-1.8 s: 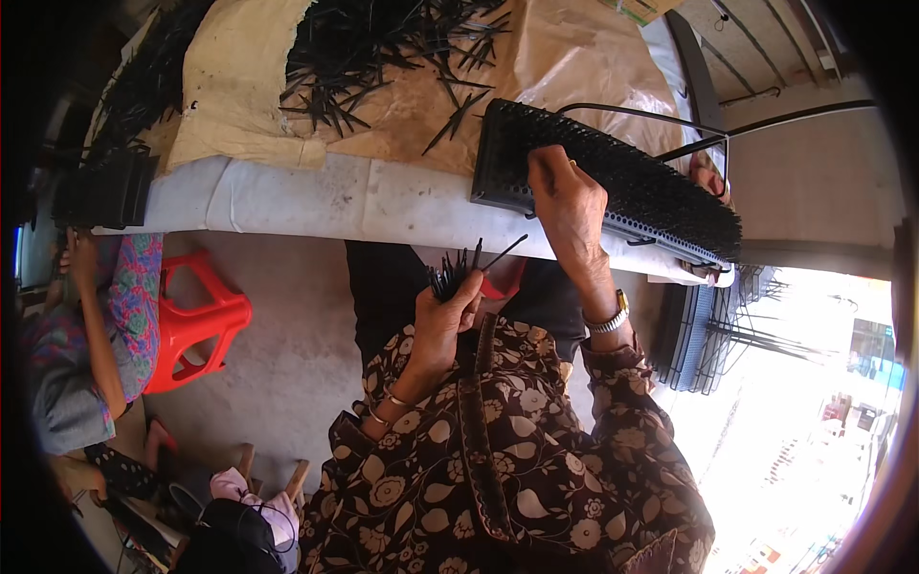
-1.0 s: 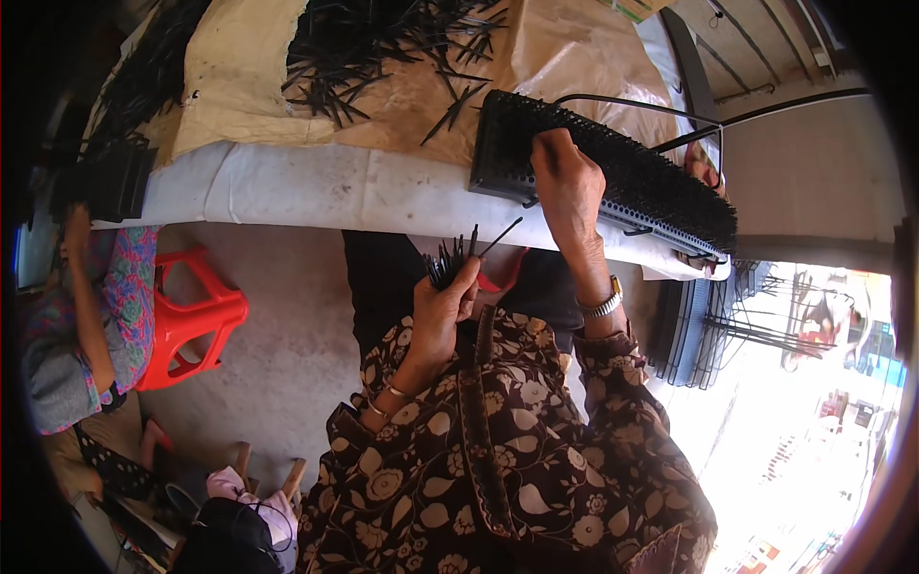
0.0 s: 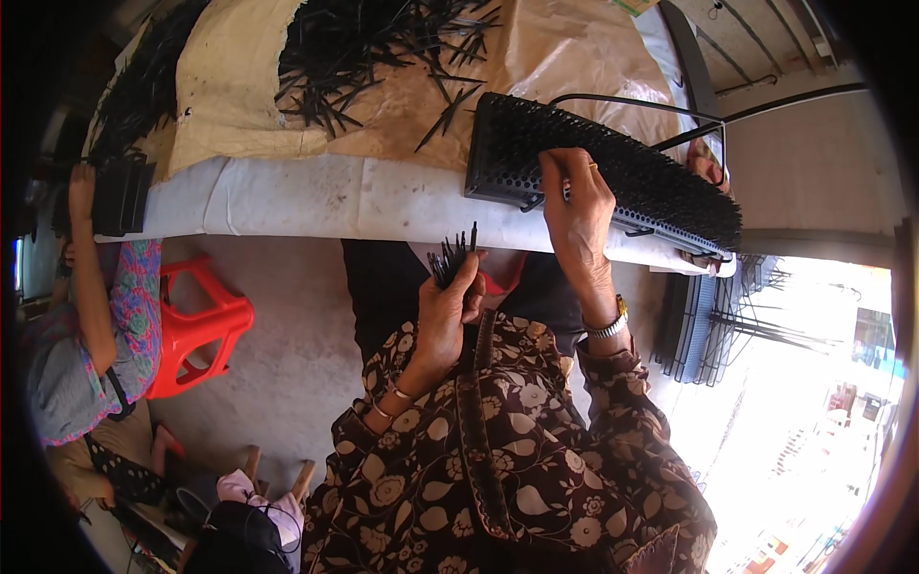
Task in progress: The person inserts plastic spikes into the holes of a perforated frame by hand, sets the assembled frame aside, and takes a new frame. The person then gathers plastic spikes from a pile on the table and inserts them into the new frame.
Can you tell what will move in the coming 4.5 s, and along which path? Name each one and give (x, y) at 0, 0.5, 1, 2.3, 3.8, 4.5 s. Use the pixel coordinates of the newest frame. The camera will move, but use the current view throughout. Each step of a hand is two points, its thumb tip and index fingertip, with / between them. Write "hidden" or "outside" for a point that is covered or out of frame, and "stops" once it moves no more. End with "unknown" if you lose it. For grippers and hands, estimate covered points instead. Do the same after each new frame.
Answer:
bunch of black plastic spikes: (451, 263) (453, 265) (451, 264) (451, 261) (467, 262) (470, 254)
single black plastic spike: (474, 238) (481, 241) (515, 208) hidden hidden hidden
right hand: (546, 161)/(550, 161) (518, 171)/(530, 156) (539, 196)/(543, 189) (544, 176)/(548, 169) (509, 178)/(513, 160) (552, 163)/(553, 153)

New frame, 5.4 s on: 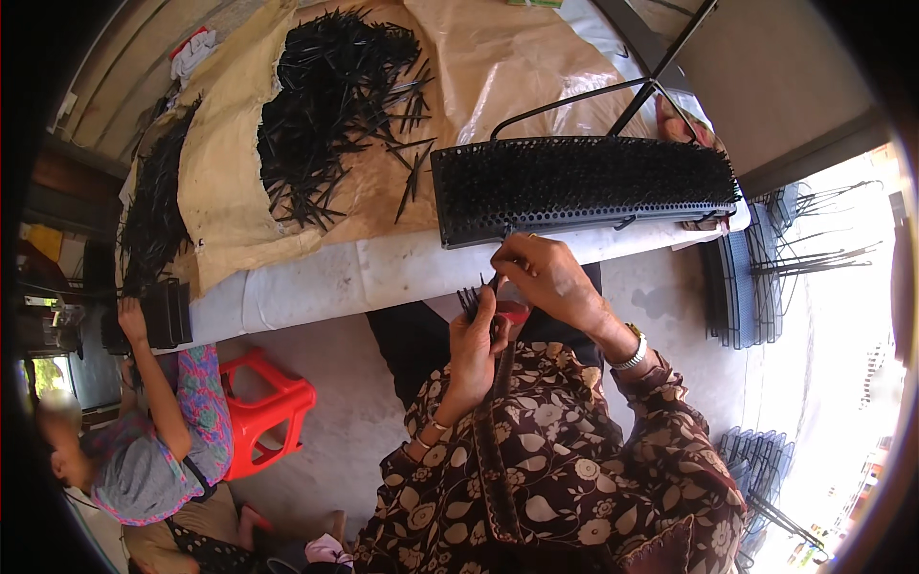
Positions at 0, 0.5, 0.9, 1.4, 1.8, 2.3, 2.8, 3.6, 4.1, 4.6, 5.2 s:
bunch of black plastic spikes: (471, 303) (471, 301) (477, 298) (482, 292) (480, 287) (493, 286) (484, 282) (494, 284) (499, 285) (502, 284) (494, 283)
single black plastic spike: hidden (483, 278) (492, 277) (501, 271) hidden hidden hidden hidden hidden hidden hidden
single black plastic spike: hidden hidden hidden hidden hidden (495, 273) (519, 255) hidden hidden hidden hidden
left hand: (485, 286)/(505, 287) (481, 285)/(505, 289) (490, 286)/(513, 293) (501, 282)/(519, 284) (489, 282)/(511, 293) (497, 284)/(527, 293) (487, 278)/(517, 283) (495, 283)/(518, 310) (502, 285)/(528, 305) (506, 286)/(533, 305) (491, 282)/(529, 290)
right hand: (500, 267)/(500, 262) (512, 195)/(510, 186) (499, 208)/(495, 198) (505, 255)/(506, 247) (511, 200)/(511, 190) (505, 261)/(504, 248) (539, 233)/(539, 231) (542, 198)/(551, 196) (520, 204)/(532, 207) (524, 221)/(528, 197) (542, 212)/(544, 203)

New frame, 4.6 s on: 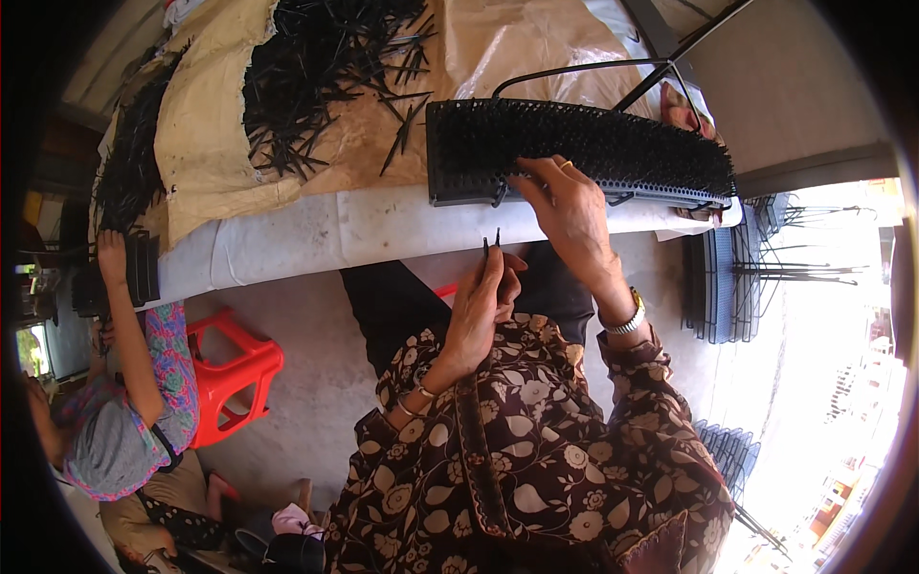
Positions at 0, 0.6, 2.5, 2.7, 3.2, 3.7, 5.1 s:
bunch of black plastic spikes: (491, 247) (482, 245) (376, 171) (387, 180) hidden hidden hidden
spike-filled black frame with hook: (586, 146) (586, 146) (603, 155) (601, 154) (603, 154) (657, 179) (784, 330)
left hand: (495, 249)/(521, 272) (480, 244)/(518, 256) (380, 177)/(386, 183) (389, 188)/(379, 174) (404, 167)/(409, 192) (394, 166)/(409, 215) (660, 275)/(628, 275)
right hand: (521, 182)/(528, 158) (542, 174)/(546, 165) (684, 135)/(665, 121) (694, 114)/(664, 103) (687, 102)/(671, 97) (747, 162)/(746, 156) (797, 338)/(792, 332)

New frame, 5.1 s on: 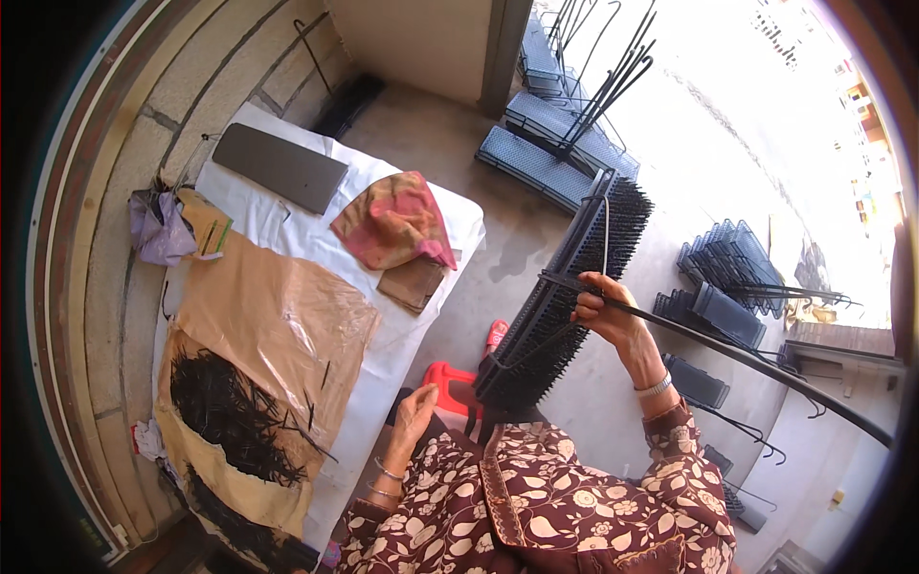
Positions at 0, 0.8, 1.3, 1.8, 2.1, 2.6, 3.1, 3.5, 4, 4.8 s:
spike-filled black frame with hook: (567, 294) (592, 253) (538, 170) (497, 142) (467, 119) (407, 85) (388, 85) (374, 100) (359, 114) (355, 120)
spike-filled black frame with hook: (347, 106) (347, 106) (347, 106) (347, 106) (347, 106) (316, 106) (313, 111) (315, 134) (325, 109) (304, 95)
left hand: (433, 390)/(432, 387) (433, 264)/(422, 263) (435, 265)/(425, 274) (390, 163)/(392, 177) (344, 74)/(338, 83) (311, 41)/(302, 56) (341, 43)/(347, 48) (399, 61)/(400, 68) (399, 55)/(398, 59) (351, 24)/(349, 27)
right hand: (596, 273)/(583, 278) (601, 249)/(600, 257) (566, 173)/(573, 178) (517, 131)/(516, 137) (481, 99)/(470, 102) (406, 64)/(408, 66) (375, 64)/(378, 67) (356, 80)/(360, 84) (347, 104)/(352, 104) (349, 114)/(353, 115)

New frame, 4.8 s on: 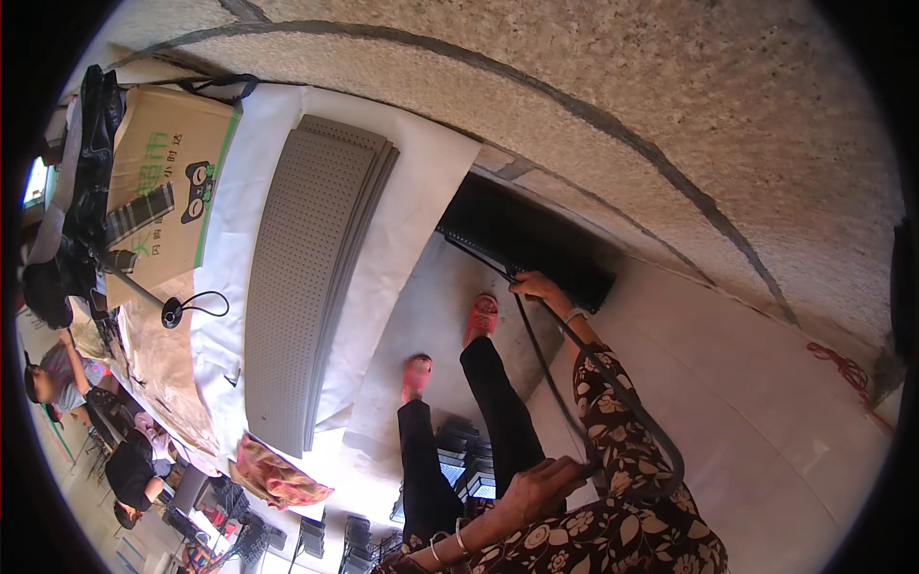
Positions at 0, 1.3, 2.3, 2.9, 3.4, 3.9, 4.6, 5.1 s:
spike-filled black frame with hook: (524, 251) hidden hidden (509, 263) stops
spike-filled black frame with hook: (531, 234) hidden hidden (525, 252) stops
left hand: (580, 482)/(581, 468) (386, 496)/(392, 477) (424, 563)/(428, 537) outside outside outside outside unknown

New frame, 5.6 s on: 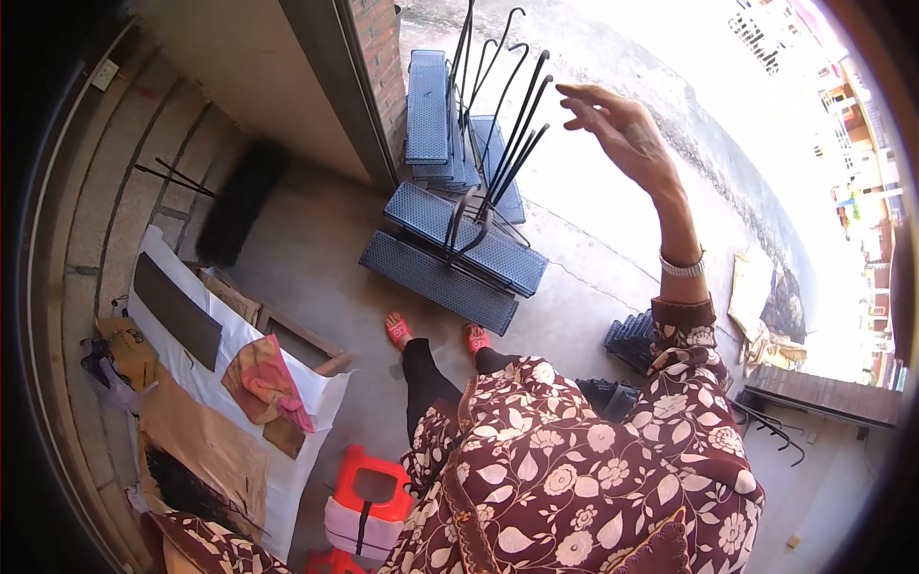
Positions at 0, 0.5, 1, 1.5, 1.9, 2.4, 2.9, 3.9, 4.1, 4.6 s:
empty perforated frame with hook: (467, 238) (467, 238) (467, 238) (467, 238) (465, 241) (477, 247) (500, 266) (516, 313) (508, 321) (445, 337)
right hand: (575, 107)/(560, 91) (552, 89)/(569, 85) (547, 72)/(551, 75) (531, 86)/(520, 102) (528, 100)/(488, 109) (595, 133)/(550, 132) (659, 177)/(614, 170) (677, 237)/(608, 240) (648, 257)/(565, 272) (442, 340)/(336, 404)

